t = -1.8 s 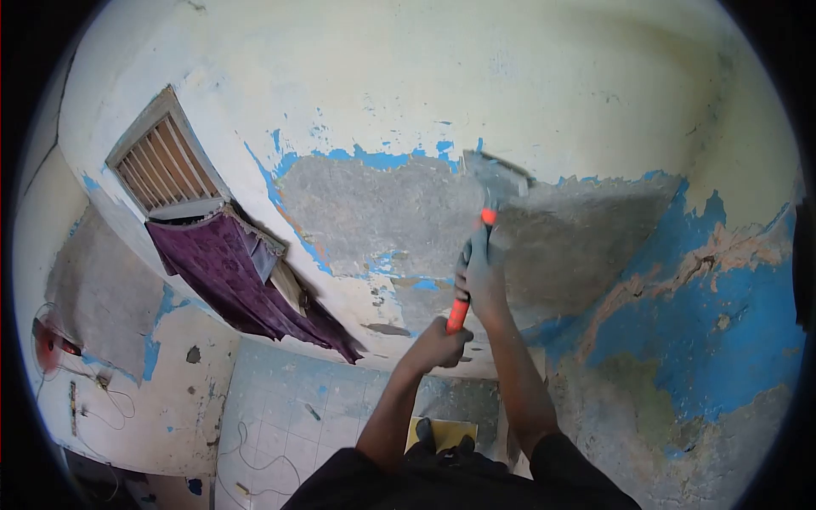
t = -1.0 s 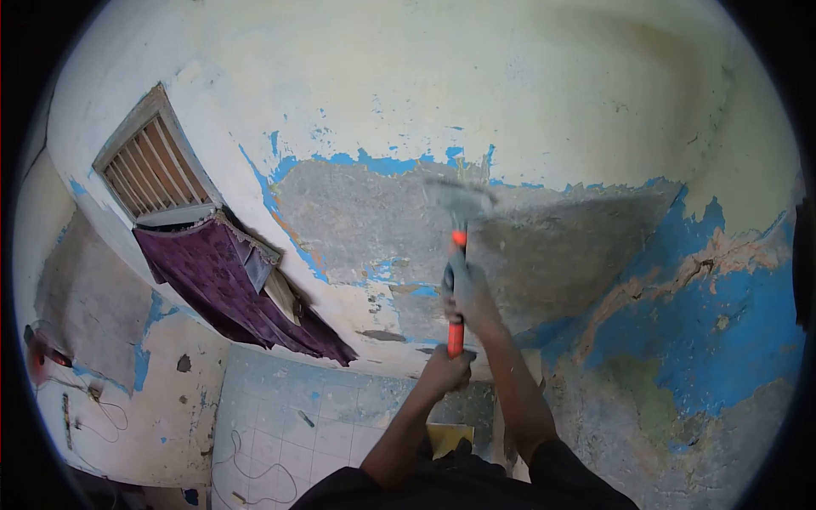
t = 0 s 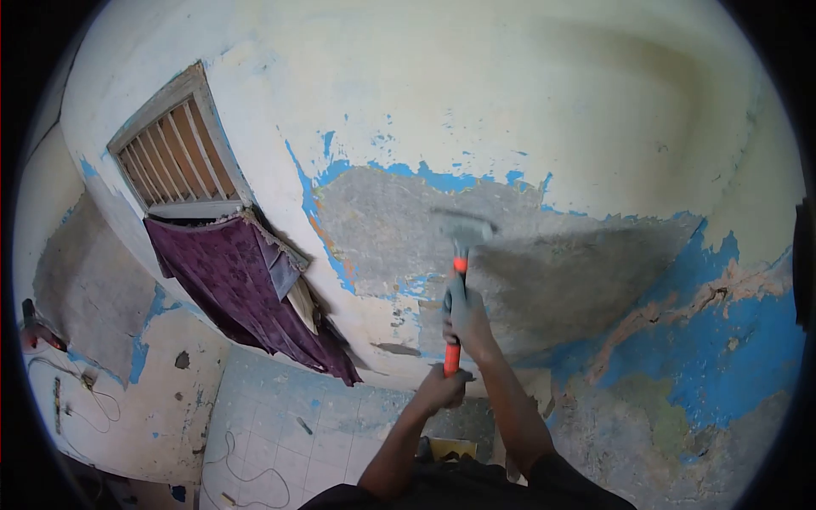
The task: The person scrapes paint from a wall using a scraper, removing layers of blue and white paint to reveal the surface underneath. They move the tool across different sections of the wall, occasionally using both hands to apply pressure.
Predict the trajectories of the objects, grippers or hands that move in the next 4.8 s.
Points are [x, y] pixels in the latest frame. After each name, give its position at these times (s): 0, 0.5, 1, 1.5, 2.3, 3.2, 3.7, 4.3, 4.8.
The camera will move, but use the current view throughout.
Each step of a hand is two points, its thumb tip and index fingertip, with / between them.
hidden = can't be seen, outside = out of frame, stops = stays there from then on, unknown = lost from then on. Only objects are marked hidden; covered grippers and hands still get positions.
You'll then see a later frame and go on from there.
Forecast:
paint scraper with orange and black handle: [460, 270] [462, 255] [469, 250] [473, 255] [448, 265] [457, 259] [453, 264] [458, 250] [449, 268]
left hand: [470, 363]/[461, 373] [463, 364]/[456, 374] [464, 364]/[457, 373] [472, 366]/[464, 375] [455, 367]/[445, 380] [434, 357]/[430, 335] [430, 359]/[440, 349] [427, 349]/[440, 350] [426, 358]/[438, 366]
right hand: [450, 267]/[453, 300] [449, 258]/[451, 292] [453, 261]/[453, 295] [458, 260]/[460, 293] [437, 265]/[439, 300] [459, 265]/[446, 281] [450, 268]/[443, 280] [456, 254]/[448, 271] [450, 262]/[444, 292]

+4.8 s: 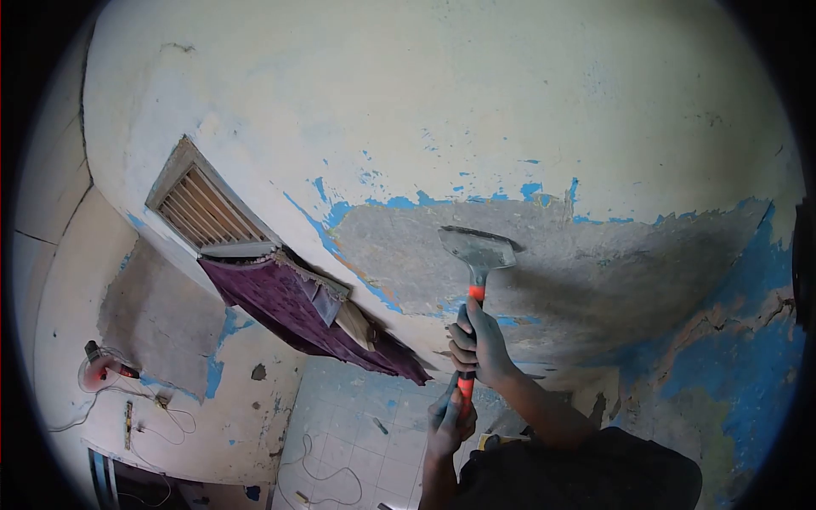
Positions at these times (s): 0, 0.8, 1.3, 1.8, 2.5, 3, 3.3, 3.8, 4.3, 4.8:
paint scraper with orange and black handle: [476, 298] [482, 296] [476, 293] [451, 293] [456, 288] [456, 290] [453, 287] [449, 281] [454, 286] [458, 288]
left hand: [455, 392]/[470, 399] [453, 392]/[463, 407] [450, 390]/[464, 373] [437, 396]/[441, 367] [435, 387]/[453, 378] [432, 390]/[449, 394] [426, 389]/[445, 391] [428, 388]/[446, 385] [427, 386]/[445, 391] [431, 389]/[450, 378]
right hand: [470, 296]/[467, 328] [473, 295]/[470, 327] [466, 292]/[467, 325] [441, 294]/[444, 325] [441, 286]/[445, 319] [441, 290]/[446, 323] [441, 289]/[443, 324] [437, 286]/[442, 321] [443, 287]/[446, 321] [446, 290]/[449, 325]

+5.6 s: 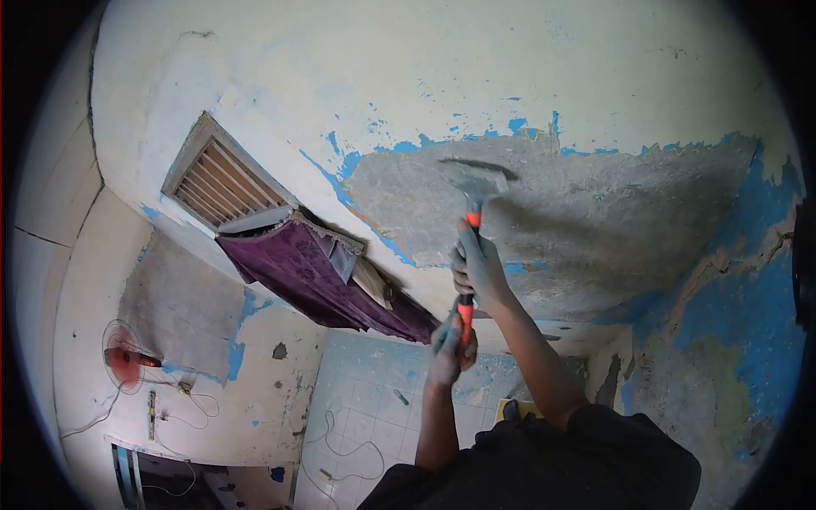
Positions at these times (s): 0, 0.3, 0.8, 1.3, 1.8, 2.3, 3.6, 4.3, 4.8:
paint scraper with orange and black handle: [473, 224] [509, 250] [517, 235] [531, 218] [525, 230] [524, 230] [512, 226] [515, 231] [532, 237]
left hand: [456, 318]/[472, 320] [500, 346]/[504, 324] [505, 329]/[501, 312] [497, 320]/[495, 301] [494, 327]/[501, 311] [497, 324]/[503, 306] [486, 320]/[503, 313] [494, 327]/[499, 309] [500, 330]/[505, 313]
right hand: [462, 223]/[467, 255] [517, 243]/[505, 277] [522, 222]/[511, 259] [536, 206]/[521, 244] [527, 217]/[516, 253] [525, 216]/[515, 253] [508, 217]/[502, 252] [513, 220]/[505, 257] [535, 227]/[521, 263]

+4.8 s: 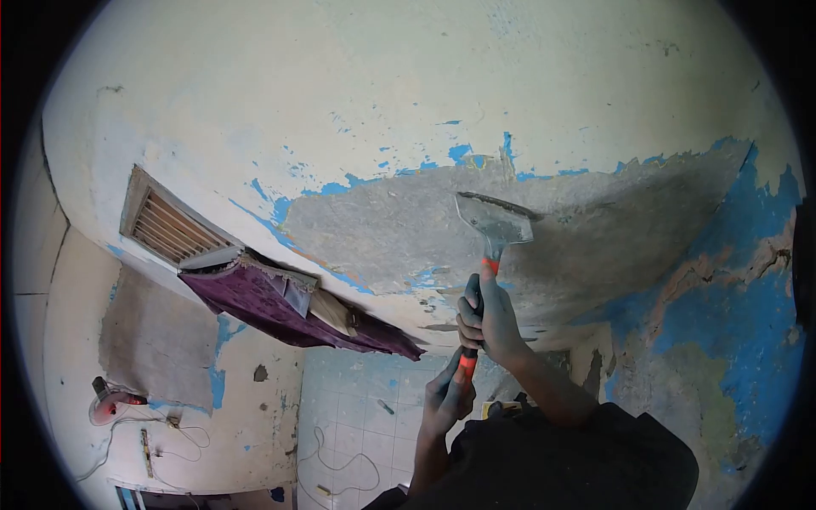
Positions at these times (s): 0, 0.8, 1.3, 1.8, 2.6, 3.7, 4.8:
paint scraper with orange and black handle: [488, 272] [500, 257] [499, 254] [486, 265] [470, 261] [472, 261] [493, 271]
left hand: [460, 374]/[466, 351] [464, 372]/[474, 349] [461, 368]/[476, 365] [439, 373]/[439, 345] [409, 368]/[412, 336] [414, 359]/[417, 328] [465, 359]/[481, 359]
right hand: [489, 267]/[475, 307] [500, 249]/[486, 292] [503, 246]/[486, 292] [500, 256]/[465, 298] [495, 251]/[454, 288] [501, 237]/[462, 276] [497, 266]/[478, 280]

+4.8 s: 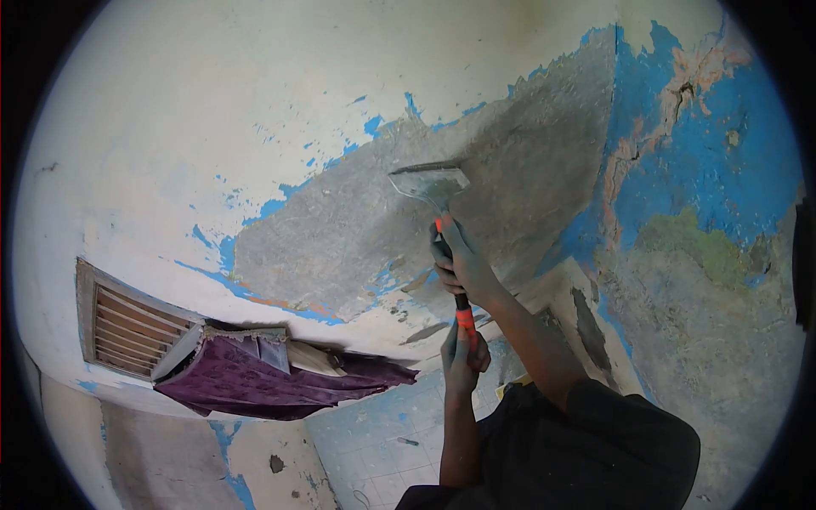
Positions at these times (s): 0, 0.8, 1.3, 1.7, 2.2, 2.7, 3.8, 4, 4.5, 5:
paint scraper with orange and black handle: [444, 229] [467, 207] [460, 181] [464, 176] [471, 183] [471, 189] [481, 185] [480, 206] [463, 208] [456, 192]
left hand: [458, 326]/[473, 321] [497, 295]/[511, 294] [499, 288]/[518, 292] [491, 287]/[510, 291] [494, 291]/[511, 297] [490, 292]/[507, 294] [505, 281]/[531, 306] [504, 293]/[530, 313] [488, 296]/[516, 316] [477, 288]/[505, 315]
right hand: [445, 217]/[434, 240] [464, 186]/[472, 217] [460, 166]/[474, 202] [463, 159]/[473, 199] [470, 168]/[478, 208] [473, 169]/[474, 210] [484, 178]/[487, 213] [478, 198]/[484, 231] [458, 191]/[468, 228] [452, 179]/[460, 218]

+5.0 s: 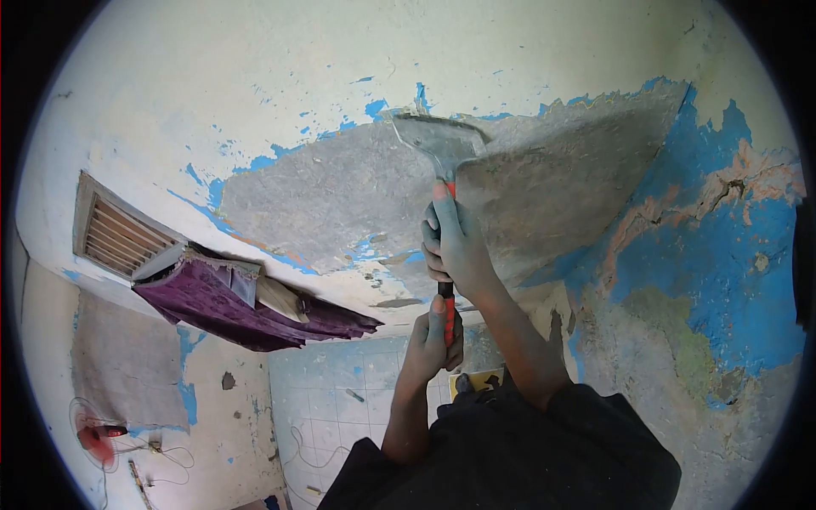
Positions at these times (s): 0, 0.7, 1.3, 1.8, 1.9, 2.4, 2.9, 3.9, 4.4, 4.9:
paint scraper with orange and black handle: [445, 199] [436, 213] [422, 206] [426, 197] [416, 197] [426, 198] [408, 199] [439, 195] [430, 187] [439, 182]
left hand: [434, 298]/[455, 331] [415, 308]/[428, 345] [380, 325]/[382, 299] [367, 310]/[373, 288] [351, 316]/[358, 291] [359, 309]/[368, 283] [344, 313]/[351, 285] [378, 310]/[381, 285] [370, 309]/[372, 281] [369, 302]/[374, 276]
right hand: [441, 187]/[438, 227] [436, 200]/[425, 241] [424, 193]/[403, 233] [438, 184]/[406, 220] [424, 188]/[390, 224] [438, 185]/[401, 217] [426, 184]/[387, 219] [450, 182]/[419, 222] [442, 177]/[406, 218] [455, 174]/[416, 209]

